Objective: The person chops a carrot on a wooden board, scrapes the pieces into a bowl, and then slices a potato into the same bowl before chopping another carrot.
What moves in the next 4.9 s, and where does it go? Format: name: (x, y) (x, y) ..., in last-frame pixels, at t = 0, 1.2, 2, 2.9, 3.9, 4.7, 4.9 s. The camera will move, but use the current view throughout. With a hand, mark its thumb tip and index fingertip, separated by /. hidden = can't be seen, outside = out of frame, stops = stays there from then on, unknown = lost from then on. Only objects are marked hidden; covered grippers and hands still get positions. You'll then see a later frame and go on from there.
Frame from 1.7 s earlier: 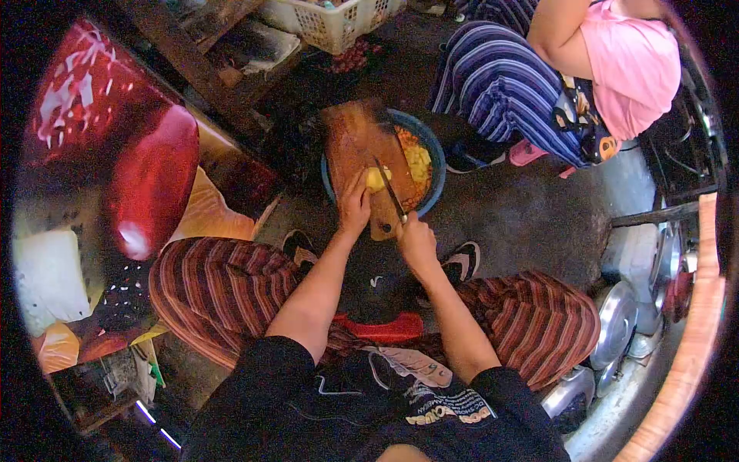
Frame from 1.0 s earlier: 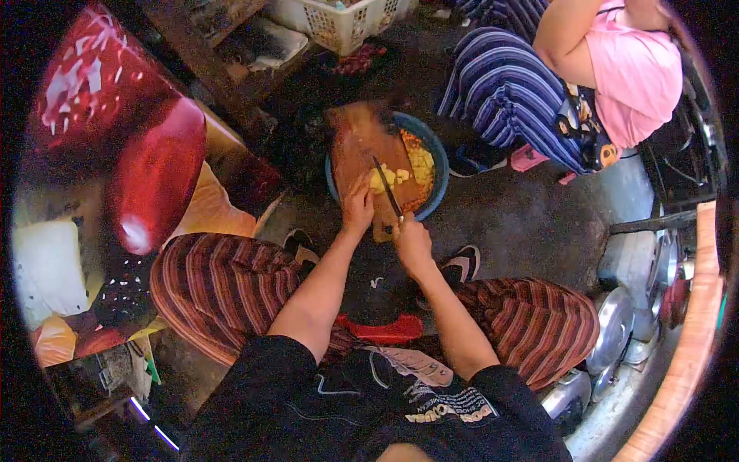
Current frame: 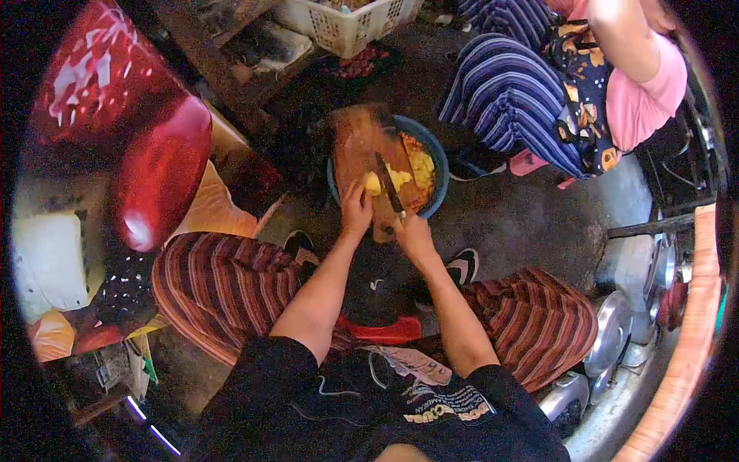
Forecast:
kitchen knife: (389, 186) (376, 198) (404, 180) (415, 177) (397, 198) (448, 153) (443, 147)
wooden cutting board: (369, 165) (369, 165) (372, 168) (374, 167) (377, 167) (408, 133) (403, 129)
peeled yellow potato: (380, 181) (382, 180) (416, 167) (420, 173) stops
left hand: (367, 193)/(365, 177) (364, 192)/(363, 180) (348, 189)/(342, 175) (348, 191)/(342, 175) (347, 177)/(349, 177) (383, 158)/(372, 151) (384, 164)/(380, 162)
right hand: (397, 218)/(404, 220) (382, 223)/(388, 218) (408, 209)/(415, 210) (416, 204)/(423, 208) (382, 238)/(415, 216) (441, 184)/(453, 181) (439, 178)/(450, 177)

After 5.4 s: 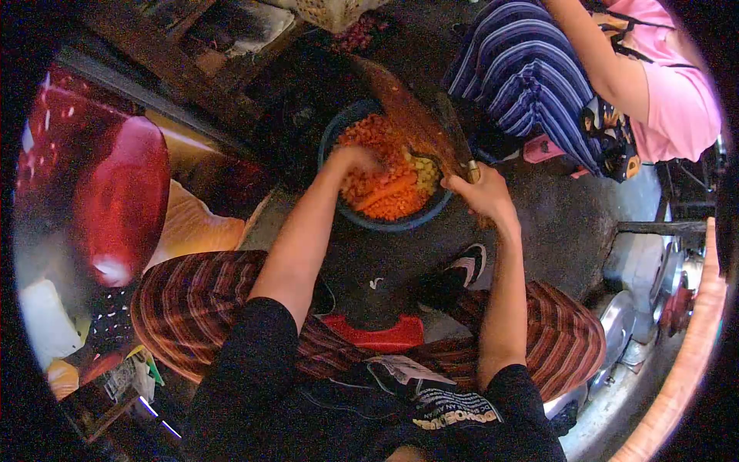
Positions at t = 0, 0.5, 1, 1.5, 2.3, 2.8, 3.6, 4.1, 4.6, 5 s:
kitchen knife: (458, 139) (460, 134) (465, 137) (463, 140) (462, 142) (464, 149) (457, 163) (422, 188) (423, 193) (412, 179)
wooden cutting board: (410, 118) (411, 115) (417, 117) (418, 123) (417, 123) (421, 130) (414, 141) (391, 163) (374, 163) (374, 163)
peeled carrot: (385, 193) (385, 193) (385, 193) hidden hidden (360, 181) (354, 159) (377, 150) (360, 185) (366, 184)
left hand: (387, 173)/(384, 164) (410, 174)/(416, 160) (387, 153)/(391, 141) (419, 189)/(416, 172) (390, 162)/(377, 146) (374, 149)/(375, 150) (369, 154)/(359, 145) (383, 142)/(372, 117) (382, 166)/(375, 147) (388, 169)/(379, 152)
right hand: (450, 180)/(467, 181) (453, 178)/(471, 178) (455, 179)/(474, 181) (449, 180)/(470, 177) (449, 182)/(470, 176) (448, 189)/(471, 183) (436, 209)/(467, 195) (398, 237)/(433, 221) (414, 236)/(425, 232) (414, 214)/(421, 217)

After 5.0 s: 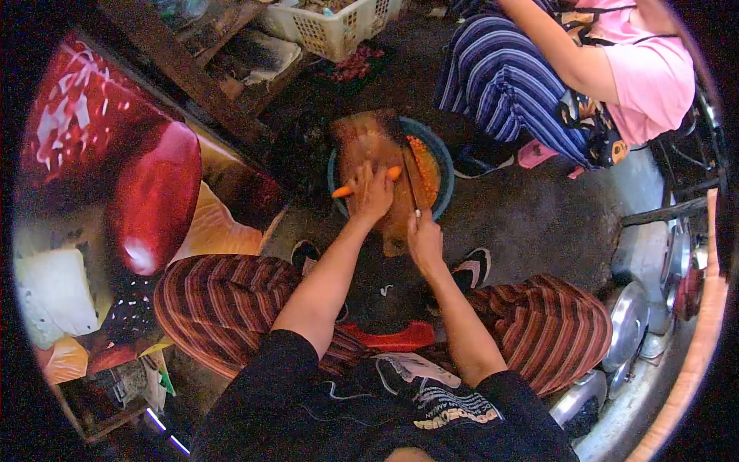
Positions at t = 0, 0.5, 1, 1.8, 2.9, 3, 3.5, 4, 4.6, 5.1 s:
kitchen knife: (410, 185) (409, 188) (407, 190) (412, 182) (331, 122) (317, 122) (335, 122) (397, 195) (417, 185) (402, 186)
left hand: (389, 179)/(380, 164) (392, 174)/(380, 161) (392, 173)/(380, 165) (387, 180)/(382, 164) (277, 160)/(273, 148) (271, 161)/(269, 149) (292, 158)/(290, 141) (368, 178)/(376, 160) (350, 192)/(350, 173) (351, 200)/(370, 178)
right hand: (413, 215)/(421, 219) (415, 217)/(424, 218) (412, 216)/(422, 221) (418, 213)/(427, 213) (339, 161)/(340, 158) (325, 160)/(324, 156) (342, 159)/(355, 154) (411, 216)/(412, 219) (421, 211)/(431, 212) (411, 212)/(421, 219)

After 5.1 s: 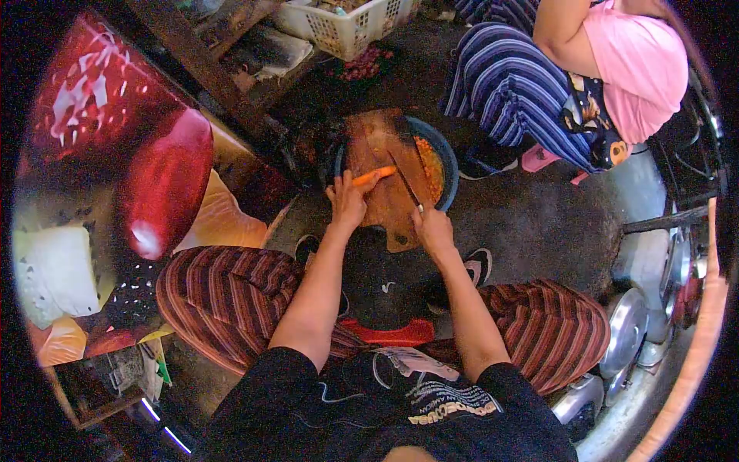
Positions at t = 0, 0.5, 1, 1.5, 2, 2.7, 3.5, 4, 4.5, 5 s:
kitchen knife: (406, 184) (401, 182) (403, 146) (344, 103) (383, 183) (424, 177) (391, 180) (398, 177) (394, 182) (387, 183)
peeled carrot: (366, 179) (366, 179) (365, 181) (358, 162) (350, 142) (389, 176) (386, 180) (370, 173) (378, 180) (376, 181)
left hand: (356, 195)/(375, 174) (358, 200)/(373, 177) (370, 184)/(356, 170) (376, 188)/(355, 170) (346, 169)/(338, 150) (371, 187)/(371, 173) (368, 192)/(366, 177) (368, 187)/(361, 170) (382, 190)/(370, 171) (377, 173)/(373, 174)
right hand: (414, 208)/(424, 217) (410, 210)/(417, 216) (404, 174)/(412, 167) (351, 146)/(359, 141) (397, 216)/(403, 206) (426, 206)/(434, 208) (397, 213)/(408, 211) (403, 209)/(412, 209) (402, 216)/(414, 216) (396, 218)/(409, 220)

